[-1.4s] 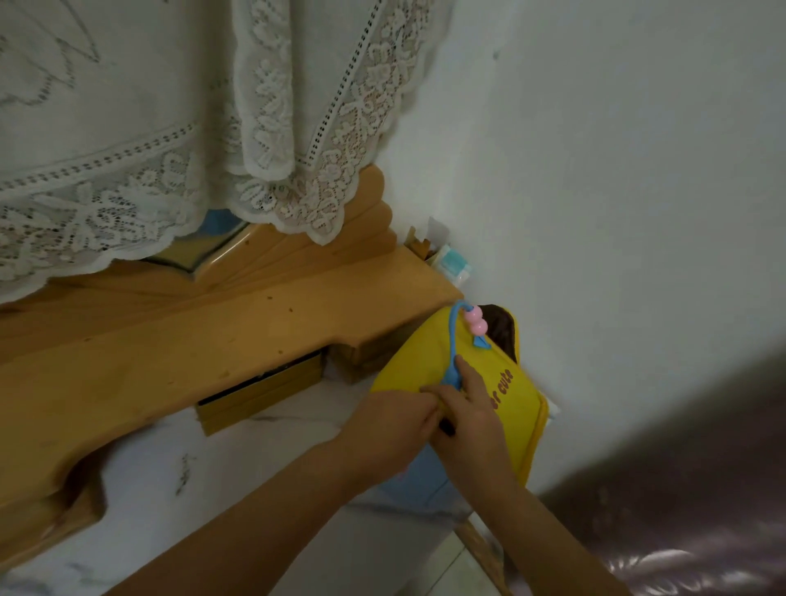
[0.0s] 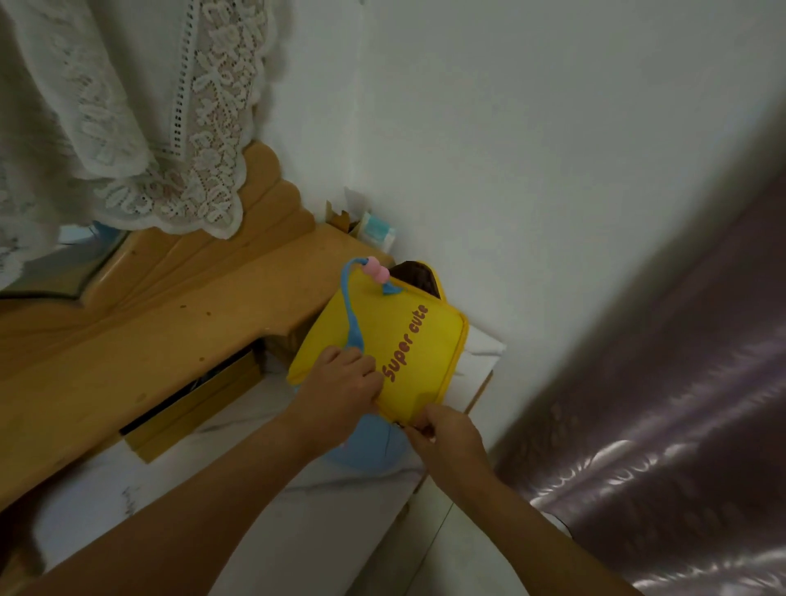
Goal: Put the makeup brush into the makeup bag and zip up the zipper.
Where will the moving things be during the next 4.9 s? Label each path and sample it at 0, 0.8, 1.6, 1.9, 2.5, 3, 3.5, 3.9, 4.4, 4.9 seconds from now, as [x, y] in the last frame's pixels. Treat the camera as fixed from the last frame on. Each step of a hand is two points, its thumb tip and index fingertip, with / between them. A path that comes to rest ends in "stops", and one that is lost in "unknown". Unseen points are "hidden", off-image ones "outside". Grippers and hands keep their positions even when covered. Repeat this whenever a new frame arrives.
yellow and blue makeup bag: [378, 362] [392, 357] [361, 377] [359, 389] [361, 393] [357, 397] [356, 399] [354, 396] [367, 388] [367, 382]
left hand: [369, 419]/[364, 403] [354, 377]/[307, 386] [240, 382]/[260, 388] [280, 412]/[238, 422] [360, 466]/[376, 482] [413, 443]/[421, 454] [409, 456]/[388, 453] [387, 478]/[390, 457] [440, 422]/[419, 416] [431, 374]/[418, 377]
right hand: [405, 422]/[408, 431] [444, 351]/[453, 342] [411, 349]/[437, 341] [411, 371]/[423, 360] [423, 386]/[431, 382] [421, 444]/[434, 467] [410, 428]/[409, 433] [457, 471]/[461, 442] [448, 356]/[445, 360] [445, 362]/[453, 352]

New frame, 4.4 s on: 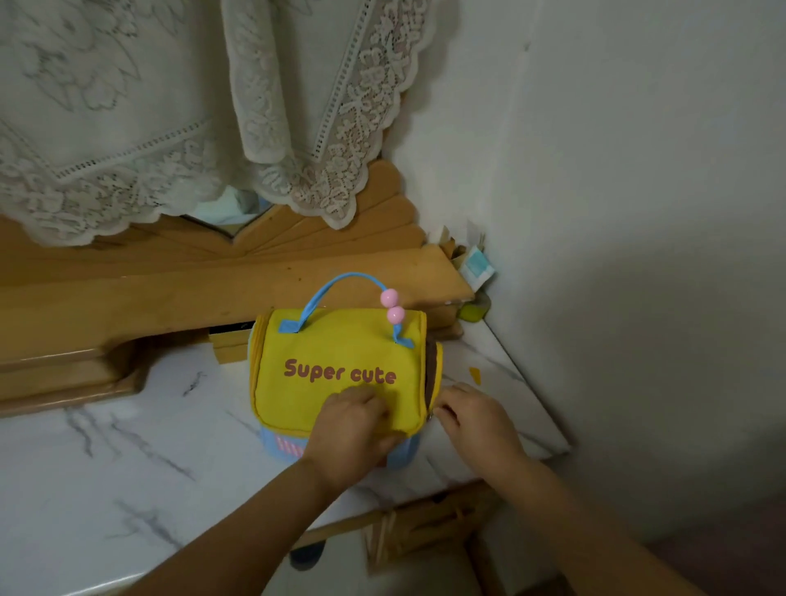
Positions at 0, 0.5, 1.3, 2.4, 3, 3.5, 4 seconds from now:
yellow and blue makeup bag: [343, 382] [347, 378] [350, 374] [347, 379] [351, 377] [338, 370] [283, 359]
left hand: [396, 456]/[377, 436] [415, 407]/[406, 405] [431, 362]/[414, 380] [421, 336]/[411, 340] [344, 301]/[345, 307] [250, 311]/[243, 332] [182, 306]/[182, 334]
right hand: [435, 397]/[435, 402] [438, 405]/[444, 397] [436, 344]/[440, 353] [427, 321]/[429, 328] [417, 308]/[415, 326] [402, 346]/[396, 335] [342, 319]/[341, 295]

